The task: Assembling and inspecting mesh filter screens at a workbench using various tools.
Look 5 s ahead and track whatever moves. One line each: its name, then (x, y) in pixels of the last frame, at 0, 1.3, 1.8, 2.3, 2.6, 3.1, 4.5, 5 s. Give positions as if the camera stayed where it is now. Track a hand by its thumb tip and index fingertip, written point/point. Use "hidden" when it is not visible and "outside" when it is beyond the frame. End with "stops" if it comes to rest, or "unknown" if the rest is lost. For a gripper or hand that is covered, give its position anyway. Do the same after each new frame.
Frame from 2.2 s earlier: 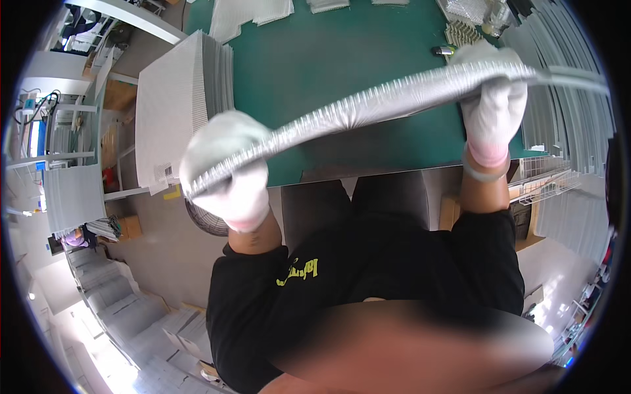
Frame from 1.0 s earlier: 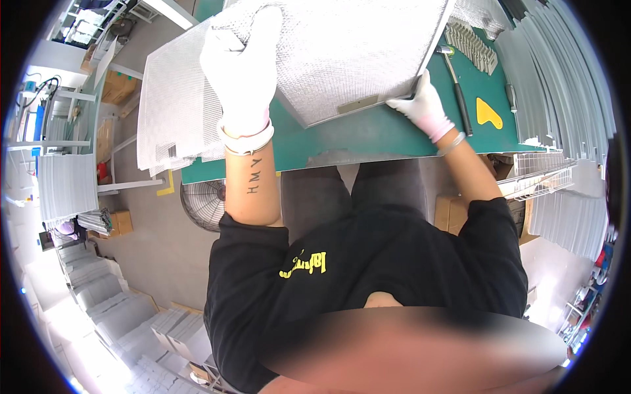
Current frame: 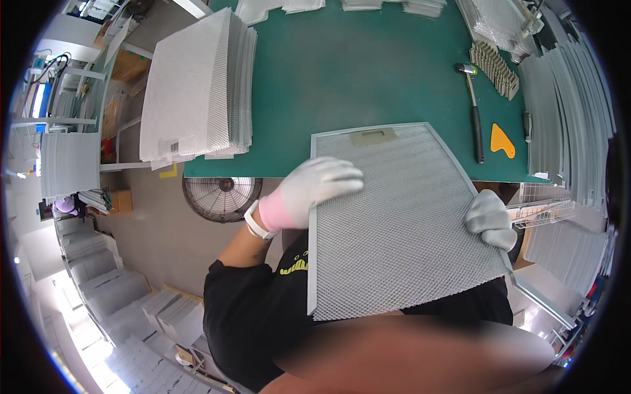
framed metal mesh filter: (399, 227) (375, 80) (368, 67) (368, 74) (365, 77) (365, 76) (370, 86) (379, 87)
yellow plastic scraper: (501, 142) (501, 142) (501, 142) (494, 147) (495, 153) (404, 125) (499, 149) (499, 149)
left hand: (344, 211)/(358, 189) (300, 83)/(281, 61) (274, 47)/(263, 66) (260, 46)/(254, 55) (267, 48)/(254, 73) (268, 42)/(264, 35) (287, 75)/(267, 98) (275, 73)/(271, 65)
right hand: (490, 250)/(486, 236) (500, 55)/(489, 53) (413, 119)/(428, 95) (490, 176)/(500, 154) (500, 176)/(498, 166) (427, 126)/(424, 121) (500, 130)/(517, 118) (492, 62)/(495, 81)

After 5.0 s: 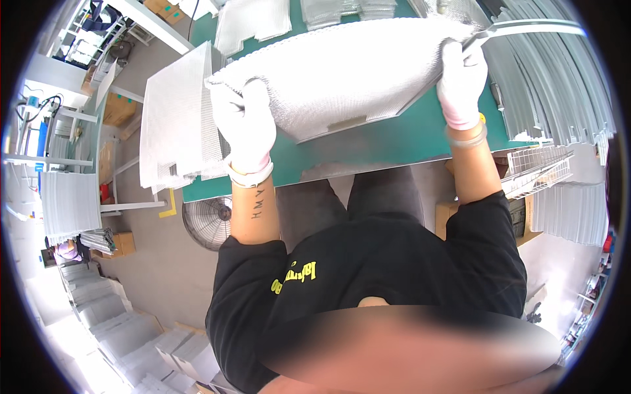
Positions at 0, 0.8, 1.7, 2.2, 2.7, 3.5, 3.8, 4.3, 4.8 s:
framed metal mesh filter: (340, 79) (341, 77) (350, 73) (357, 74) (357, 75) (356, 85) (357, 94) (348, 88) (341, 83)
left hand: (252, 82)/(248, 75) (234, 67)/(222, 49) (253, 69)/(251, 63) (257, 76)/(253, 64) (269, 79)/(266, 67) (269, 83)/(265, 81) (282, 76)/(267, 61) (284, 50)/(225, 42) (260, 46)/(230, 29)
right hand: (438, 36)/(446, 53) (424, 65)/(410, 49) (443, 35)/(444, 25) (452, 35)/(449, 24) (456, 34)/(457, 22) (469, 55)/(458, 24) (444, 69)/(423, 36) (401, 46)/(343, 22) (400, 38)/(336, 13)

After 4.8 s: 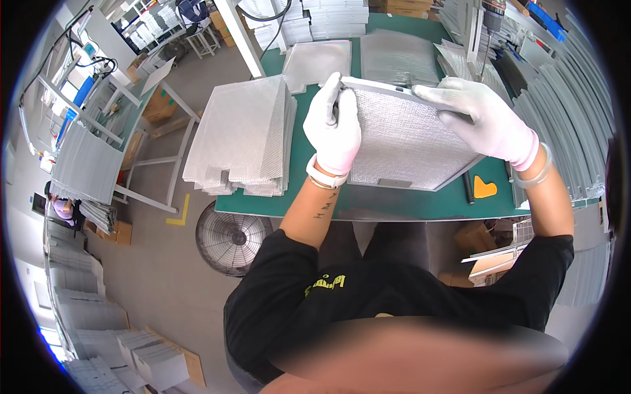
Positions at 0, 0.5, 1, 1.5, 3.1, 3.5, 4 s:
framed metal mesh filter: (404, 138) (408, 141) (378, 134) (369, 126) (364, 123) stops
black-handled mallet: (467, 183) (467, 183) (465, 160) (554, 144) (461, 177) stops
power drill with gray screw feeder: (483, 22) (483, 22) (483, 22) hidden hidden (457, 75) (452, 77)
left hand: (347, 94)/(329, 72) (345, 106)/(336, 87) (454, 142)/(471, 136) (455, 132)/(448, 89) (457, 133)/(446, 130) (456, 131)/(451, 124) (455, 135)/(453, 131)
right hand: (449, 114)/(416, 88) (494, 113)/(496, 82) (468, 169)/(472, 153) (548, 172)/(559, 134) unknown

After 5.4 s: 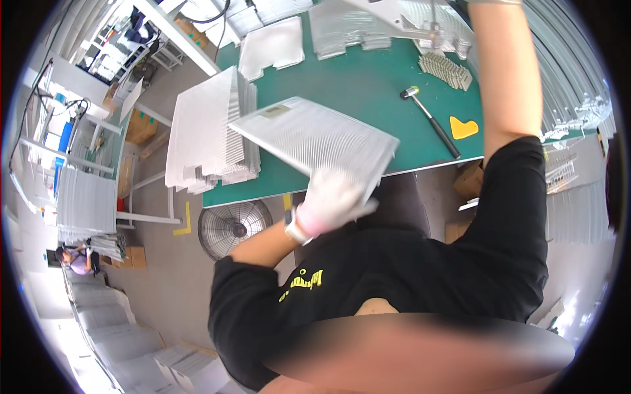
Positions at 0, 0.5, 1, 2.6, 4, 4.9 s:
framed metal mesh filter: (320, 143) (373, 178) (397, 197) (400, 212) (368, 151) hidden
power drill with gray screw feeder: (409, 12) (380, 10) (392, 71) (389, 107) hidden outside
left hand: (367, 201)/(357, 197) (365, 139)/(358, 107) (383, 185)/(375, 173) (396, 214)/(404, 191) (379, 53)/(359, 49) (204, 138)/(187, 113)

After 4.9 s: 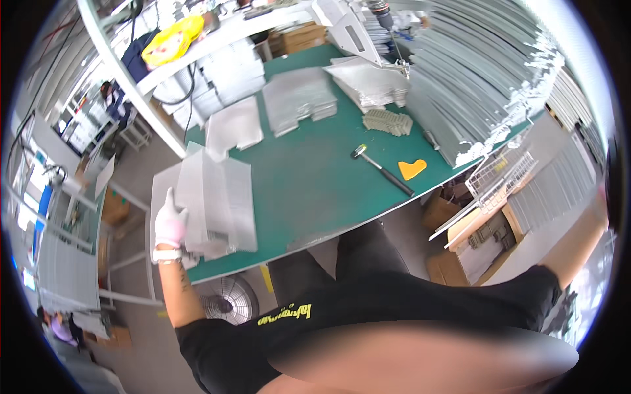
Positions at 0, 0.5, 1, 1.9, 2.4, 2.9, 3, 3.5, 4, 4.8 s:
fine notched mesh sheet: (185, 202) (207, 155) (306, 183) (289, 182) stops
silver notched mesh sheet: (234, 125) (234, 125) (234, 125) (234, 127) (217, 99) (233, 128) (235, 127) (235, 127) (233, 127) (290, 172)
left hand: (184, 213)/(167, 189) (169, 218)/(160, 200) (286, 222)/(280, 207) (307, 211)/(290, 193) (307, 209)/(290, 193) (306, 209)/(290, 193) (307, 209)/(291, 192) (307, 208)/(292, 191) (306, 207)/(292, 191) (279, 212)/(255, 200)

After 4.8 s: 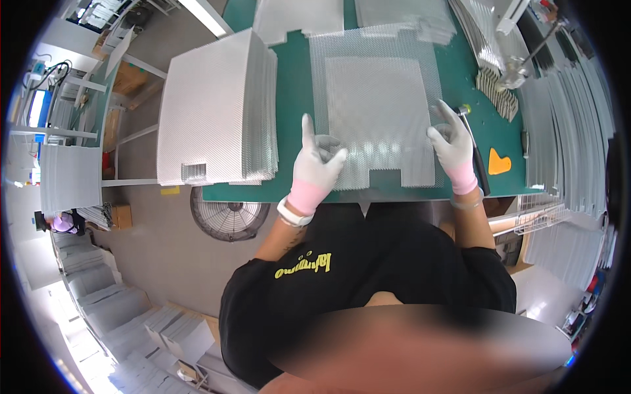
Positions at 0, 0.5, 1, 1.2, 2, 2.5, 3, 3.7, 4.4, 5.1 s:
silver notched mesh sheet: (375, 106) (376, 119) (377, 120) (376, 119) (376, 119) (376, 119) (376, 119) hidden hidden hidden
coarse notched mesh sheet: (402, 15) (402, 15) (402, 15) (402, 15) outside (377, 83) (376, 109) (373, 120) (377, 123) (377, 123)
silver notched mesh sheet: (299, 17) (299, 17) (299, 17) (299, 17) (299, 17) (299, 17) (299, 17) (299, 17) (299, 17) outside
shiny corrugated mesh sheet: (489, 29) (489, 29) (489, 29) (489, 29) (489, 29) (461, 23) (463, 39) stops
left hand: (342, 150)/(310, 119) (350, 158)/(332, 126) (349, 158)/(332, 127) (344, 156)/(330, 125) (351, 156)/(339, 131) (345, 147)/(331, 121) (348, 156)/(321, 120) (351, 159)/(329, 128) (353, 159)/(343, 129) (361, 155)/(349, 131)
right hand: (429, 130)/(440, 101) (417, 140)/(427, 113) (414, 142)/(424, 117) (417, 131)/(426, 113) outside (447, 71)/(442, 49) (424, 152)/(429, 128) (416, 156)/(423, 132) (356, 58)/(354, 49) outside

